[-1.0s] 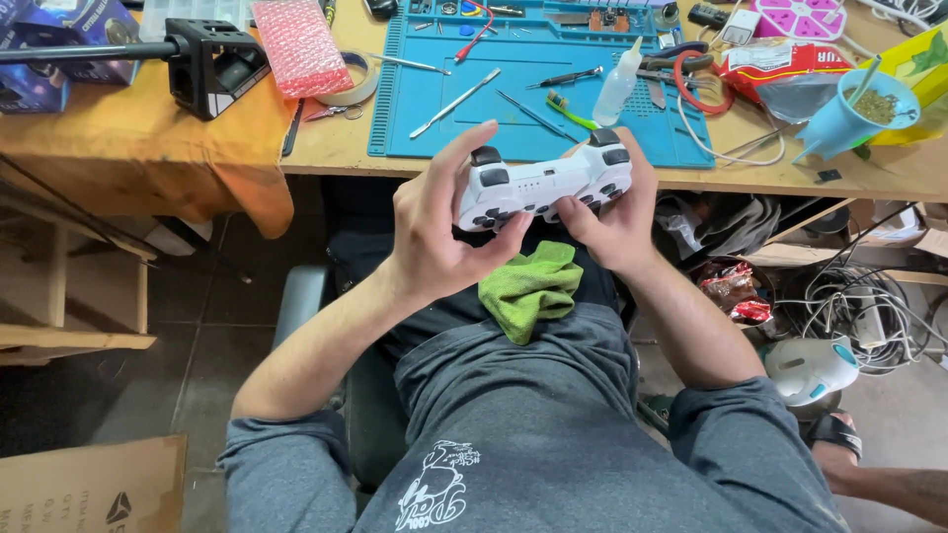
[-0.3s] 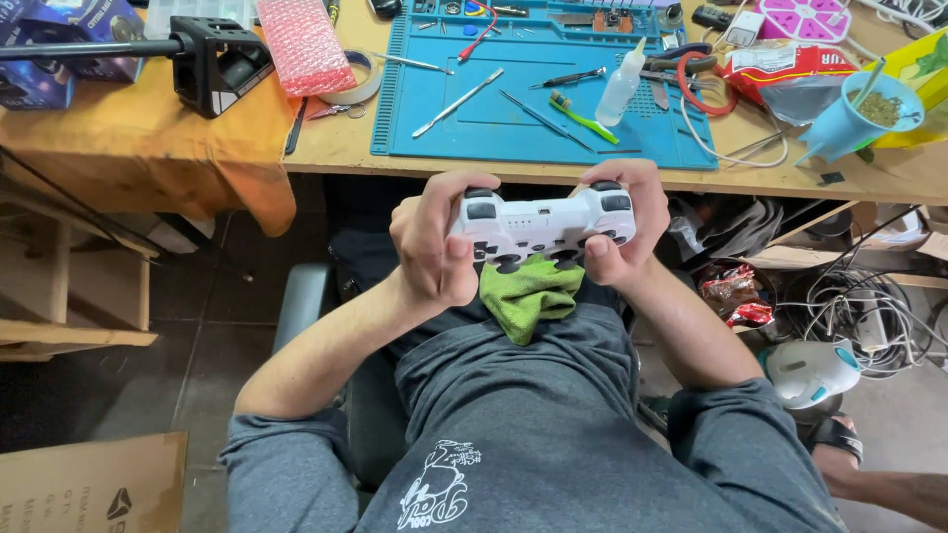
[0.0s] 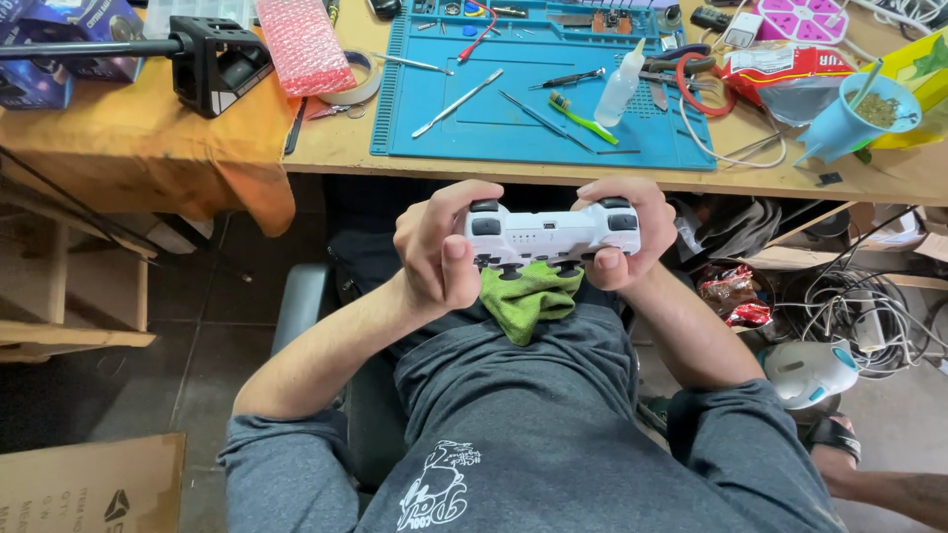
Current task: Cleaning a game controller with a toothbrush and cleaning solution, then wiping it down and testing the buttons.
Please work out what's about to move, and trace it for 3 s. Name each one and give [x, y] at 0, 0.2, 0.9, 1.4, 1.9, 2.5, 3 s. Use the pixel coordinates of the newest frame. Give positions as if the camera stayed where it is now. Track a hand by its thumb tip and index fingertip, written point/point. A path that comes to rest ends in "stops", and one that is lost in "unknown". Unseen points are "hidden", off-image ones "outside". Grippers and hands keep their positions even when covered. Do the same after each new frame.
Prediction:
white game controller: [551, 237] [551, 228] [553, 209] [556, 250] [556, 251] [537, 194] [538, 173]
left hand: [446, 243]/[496, 198] [450, 223]/[498, 189] [467, 203]/[492, 168] [486, 274]/[510, 209] [485, 273]/[509, 211] [506, 190]/[496, 108] [523, 211]/[487, 111]
right hand: [595, 257]/[585, 192] [600, 246]/[587, 175] [613, 224]/[628, 157] [581, 272]/[599, 195] [594, 270]/[610, 177] [588, 197]/[592, 108] [578, 205]/[570, 96]

